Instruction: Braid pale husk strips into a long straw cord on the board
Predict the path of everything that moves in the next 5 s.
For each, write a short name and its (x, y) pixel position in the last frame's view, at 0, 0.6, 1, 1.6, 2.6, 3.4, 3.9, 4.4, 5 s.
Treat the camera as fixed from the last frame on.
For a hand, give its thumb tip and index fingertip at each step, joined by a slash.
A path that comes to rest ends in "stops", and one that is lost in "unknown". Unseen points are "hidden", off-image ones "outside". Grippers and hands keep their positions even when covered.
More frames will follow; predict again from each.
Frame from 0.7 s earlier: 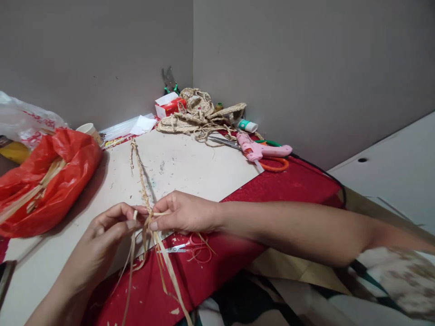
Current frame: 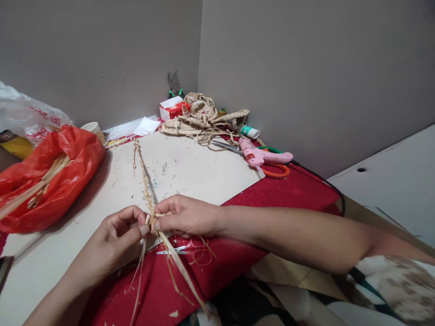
pale husk strip: (141, 270) (140, 265) (146, 270) (132, 265) hidden hidden hidden hidden hidden
left hand: (151, 227)/(145, 228) (142, 219)/(135, 227) (153, 231)/(147, 231) (153, 228)/(150, 224) (151, 218)/(146, 227) (157, 222)/(149, 231) (152, 216)/(147, 226) (154, 218)/(148, 228) (160, 218)/(153, 232)
right hand: (149, 232)/(159, 233) (149, 232)/(160, 231) (149, 233)/(162, 231) (147, 235)/(159, 238) (155, 228)/(168, 222) (152, 226)/(168, 221) (150, 231)/(169, 225) (159, 225)/(169, 227) (167, 226)/(174, 231)

